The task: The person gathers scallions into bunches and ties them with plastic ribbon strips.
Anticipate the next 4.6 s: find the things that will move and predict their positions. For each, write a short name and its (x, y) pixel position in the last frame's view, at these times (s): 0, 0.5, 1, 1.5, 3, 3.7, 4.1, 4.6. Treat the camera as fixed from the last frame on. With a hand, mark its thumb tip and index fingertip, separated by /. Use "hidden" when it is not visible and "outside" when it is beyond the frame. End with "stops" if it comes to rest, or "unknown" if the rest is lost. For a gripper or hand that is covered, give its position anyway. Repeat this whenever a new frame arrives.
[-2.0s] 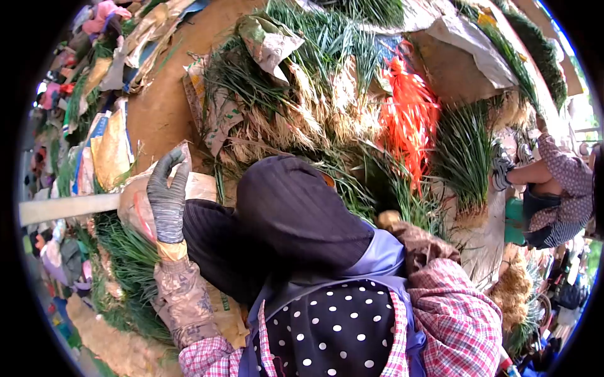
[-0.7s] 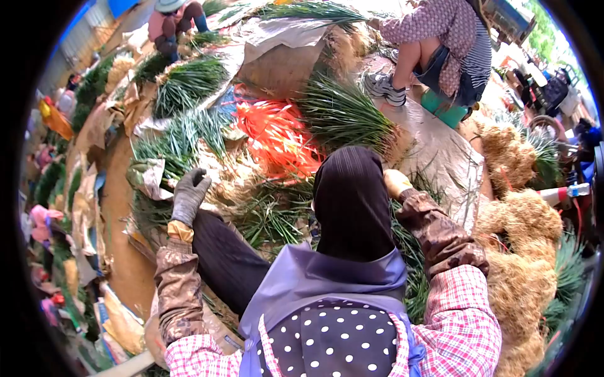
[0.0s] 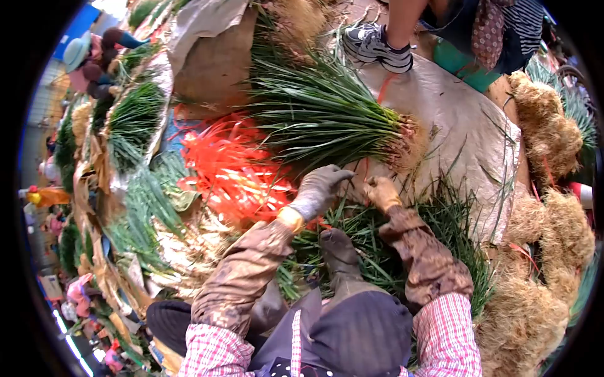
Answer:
bunch of green scallions: (340, 118) (340, 118) (340, 118) (331, 114) (314, 127) (312, 134) (308, 121) (303, 121)
red plastic ribbon strip: (382, 92) (373, 83) (381, 90) (387, 85) (369, 125) (365, 149) (361, 149) (371, 138)
left hand: (337, 184)/(349, 175) (365, 168)/(374, 155) (350, 167)/(352, 157) (364, 154)/(360, 154) (337, 169)/(338, 167) (337, 177)/(342, 176) (359, 163)/(357, 154) (339, 168)/(334, 155)
right hand: (365, 186)/(367, 186) (394, 86)/(401, 91) (388, 89)/(387, 92) (390, 93)/(386, 98) (365, 134)/(361, 133) (371, 153)/(369, 152) (367, 157)/(365, 145) (385, 130)/(384, 137)

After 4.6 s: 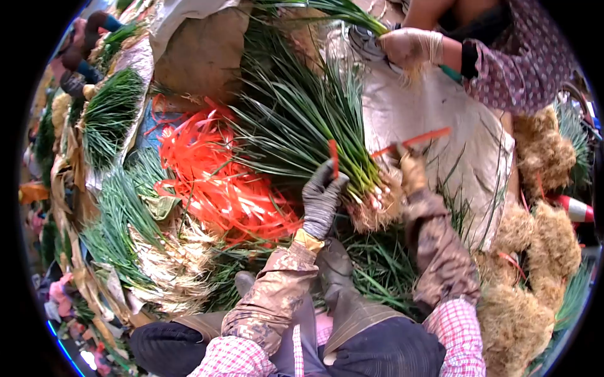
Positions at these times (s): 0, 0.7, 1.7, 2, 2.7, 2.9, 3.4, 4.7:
bunch of green scallions: (321, 132) (321, 145) (321, 145) (321, 145) (315, 143) (311, 140) (321, 149) (330, 143)
red plastic ribbon strip: (385, 151) (385, 150) (386, 152) (386, 150) (370, 186) (368, 184) (368, 184) (357, 184)
left hand: (344, 180)/(337, 164) (318, 180)/(316, 172) (321, 181)/(318, 173) (331, 191)/(330, 183) (361, 179)/(363, 171) (364, 177)/(364, 168) (362, 189)/(364, 165) (366, 176)/(364, 177)
right hand: (395, 140)/(392, 147) (410, 135)/(402, 135) (377, 196)/(369, 201) (389, 168)/(362, 212) (375, 179)/(371, 173) (373, 186)/(369, 177) (369, 188)/(362, 181) (353, 216)/(354, 210)

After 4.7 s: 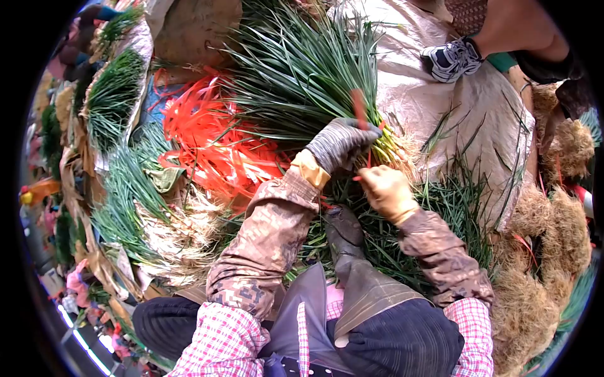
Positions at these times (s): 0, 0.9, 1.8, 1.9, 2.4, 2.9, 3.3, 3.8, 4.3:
bunch of green scallions: (326, 87) (258, 109) (284, 109) (290, 105) (318, 100) (294, 67) (296, 53) (286, 59) (291, 56)
left hand: (378, 137)/(376, 138) (383, 160)/(376, 158) (367, 149)/(368, 142) (367, 140)/(362, 132) (368, 136)/(362, 127) (367, 143)/(362, 126) (364, 146)/(364, 129) (357, 137)/(349, 124) (358, 140)/(354, 127)
right hand: (364, 181)/(365, 175) (334, 155)/(336, 150) (378, 141)/(377, 138) (376, 142)/(374, 136) (379, 142)/(374, 137) (381, 142)/(377, 130) (373, 146)/(366, 120) (365, 140)/(360, 120) (364, 140)/(358, 117)

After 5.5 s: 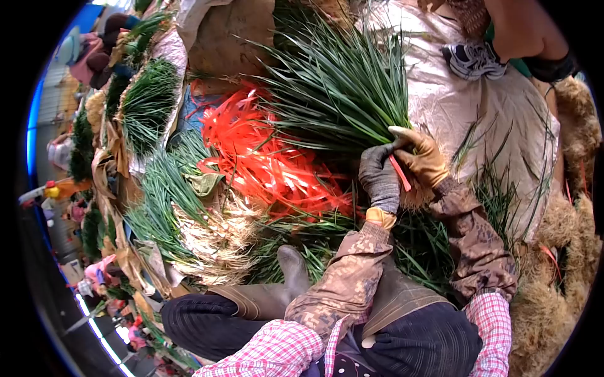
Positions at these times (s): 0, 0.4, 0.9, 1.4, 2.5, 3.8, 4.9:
red plastic ribbon strip: (396, 166) (395, 167) (392, 160) (388, 160) (402, 153) (401, 161) (412, 150)
left hand: (390, 157)/(390, 148) (389, 155)/(389, 147) (387, 147)/(381, 142) (384, 157)/(380, 145) (385, 158)/(382, 154) (391, 170)/(398, 187) (414, 158)/(418, 162)
right hand: (398, 154)/(385, 132) (397, 155)/(384, 129) (396, 149)/(391, 128) (394, 156)/(388, 134) (406, 169)/(399, 174) (414, 167)/(407, 173) (420, 145)/(417, 163)

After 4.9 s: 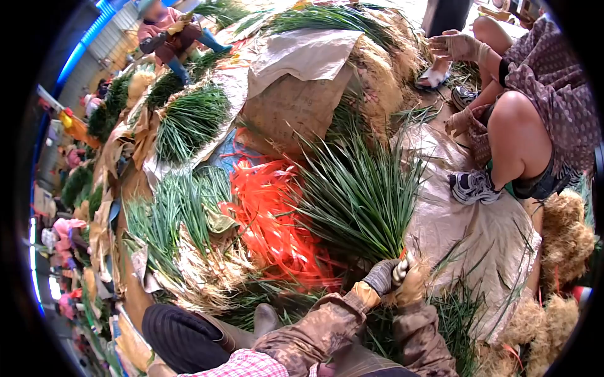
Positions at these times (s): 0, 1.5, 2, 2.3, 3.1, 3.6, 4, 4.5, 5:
bunch of green scallions: (370, 207) (367, 221) (418, 235) (407, 226) (382, 239) (374, 241) (385, 245) (385, 243) (394, 243)
red plastic ribbon strip: (403, 255) (372, 281) (364, 268) (361, 269) (353, 272) (358, 267) (364, 276) (371, 287) (353, 288)
left hand: (403, 262)/(404, 265) (387, 290)/(380, 266) (355, 257)/(363, 248) (353, 249)/(354, 222) (354, 259)/(349, 230) (359, 263)/(362, 267) (357, 251)/(365, 253) (364, 246)/(372, 249) (354, 268)/(352, 247)
right hand: (410, 252)/(405, 266) (333, 321)/(340, 331) (366, 232)/(356, 248) (384, 213)/(373, 220) (378, 280)/(374, 293) (385, 281)/(374, 294) (380, 289)/(373, 303) (364, 312)/(365, 321) (371, 306)/(364, 312)

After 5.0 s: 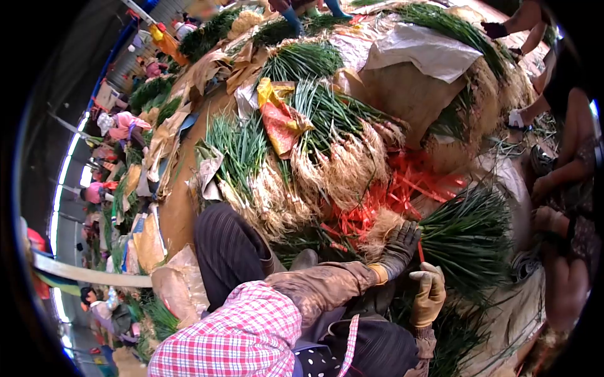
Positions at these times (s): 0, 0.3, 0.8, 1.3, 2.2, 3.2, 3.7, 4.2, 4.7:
red plastic ribbon strip: (421, 252) (418, 242) (417, 265) (421, 269) (421, 248) (422, 278) (429, 258) (431, 262) (441, 224)
left hand: (409, 249)/(417, 229) (413, 231)/(416, 217) (413, 229)/(416, 220) (415, 264)/(416, 253) (422, 244)/(421, 246) (416, 253)/(424, 235) (413, 234)/(421, 216) (414, 245)/(420, 224) (424, 265)/(430, 263)
right hand: (429, 272)/(418, 278) (429, 248)/(418, 262) (423, 291)/(410, 302) (419, 290)/(429, 288) (432, 244)/(420, 251) (451, 257)/(440, 257) (436, 265)/(424, 274) (429, 279)/(421, 283) (459, 315)/(462, 305)

